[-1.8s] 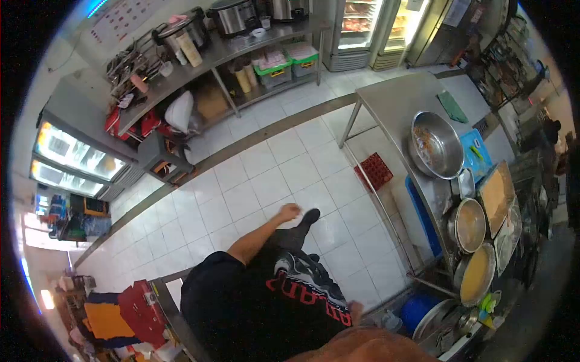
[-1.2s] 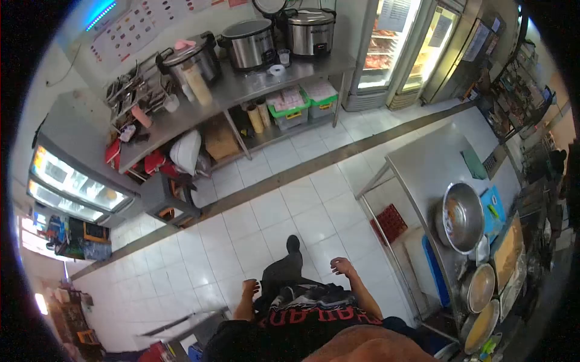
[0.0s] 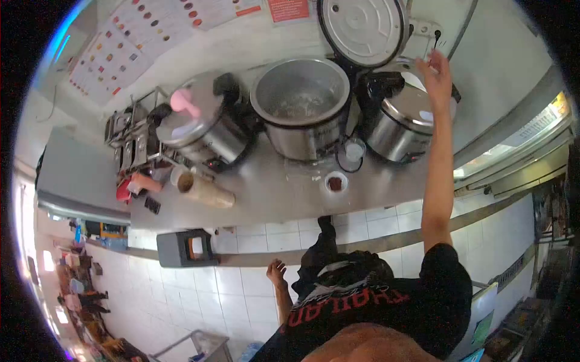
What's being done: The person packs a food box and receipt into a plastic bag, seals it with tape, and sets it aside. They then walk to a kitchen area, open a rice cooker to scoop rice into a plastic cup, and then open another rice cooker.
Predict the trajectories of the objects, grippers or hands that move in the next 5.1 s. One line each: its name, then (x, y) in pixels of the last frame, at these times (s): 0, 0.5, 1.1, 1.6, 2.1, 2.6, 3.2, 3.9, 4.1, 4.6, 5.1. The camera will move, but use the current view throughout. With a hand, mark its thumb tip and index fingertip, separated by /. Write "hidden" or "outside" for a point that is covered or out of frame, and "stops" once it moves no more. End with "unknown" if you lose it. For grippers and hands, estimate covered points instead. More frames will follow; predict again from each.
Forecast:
large steel rice cooker lid: (362, 29) (374, 39) (299, 69) (306, 76) stops
white rice paddle: (415, 82) (415, 82) (415, 82) (414, 81) (365, 168) (344, 176) (344, 159) hidden hidden hidden hidden
clear plastic drinking cup: (353, 150) (353, 150) (353, 150) (353, 150) (353, 150) (353, 150) (356, 144) (397, 37) (394, 20) (404, 10) (397, 3)
small plastic cup with dark red filling: (335, 183) (335, 183) (335, 183) (335, 183) (336, 174) (319, 170) (318, 162) stops
left hand: (273, 261)/(275, 259) (260, 207)/(262, 206) (260, 169)/(261, 168) (270, 165)/(272, 164) (328, 183)/(322, 180) (306, 184)/(304, 180) (292, 194)/(284, 192) (299, 188)/(291, 188) (300, 193)/(292, 192) stops
right hand: (419, 60)/(431, 53) (382, 6)/(396, 1) (301, 90)/(289, 73) (426, 88)/(426, 78) (381, 167)/(381, 163) (357, 182)/(357, 176) (350, 150)/(361, 135) (385, 44)/(396, 12) (395, 30)/(402, 1) (391, 16)/outside (388, 10)/outside

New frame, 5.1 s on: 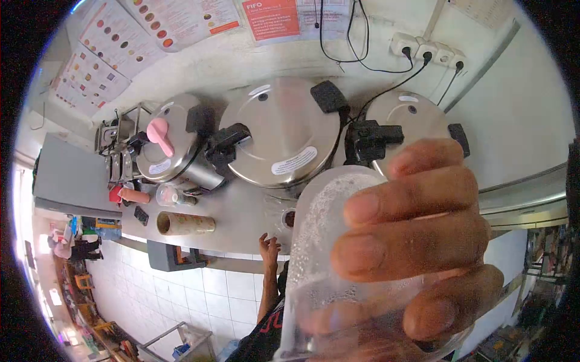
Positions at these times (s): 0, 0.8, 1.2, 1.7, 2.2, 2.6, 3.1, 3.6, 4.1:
clear plastic drinking cup: (358, 267) (404, 254) (470, 273) (439, 286) (514, 338) (498, 326) hidden (387, 184) (333, 196)
left hand: (274, 238)/(266, 234) (275, 237)/(267, 233) (275, 237)/(267, 232) (275, 237)/(268, 233) (275, 237)/(267, 233) (276, 237)/(267, 231) (276, 238)/(267, 233) (273, 243)/(268, 238) (261, 251)/(256, 247)
right hand: (289, 334)/(412, 330) outside/(448, 324) (417, 357)/(467, 334) unknown

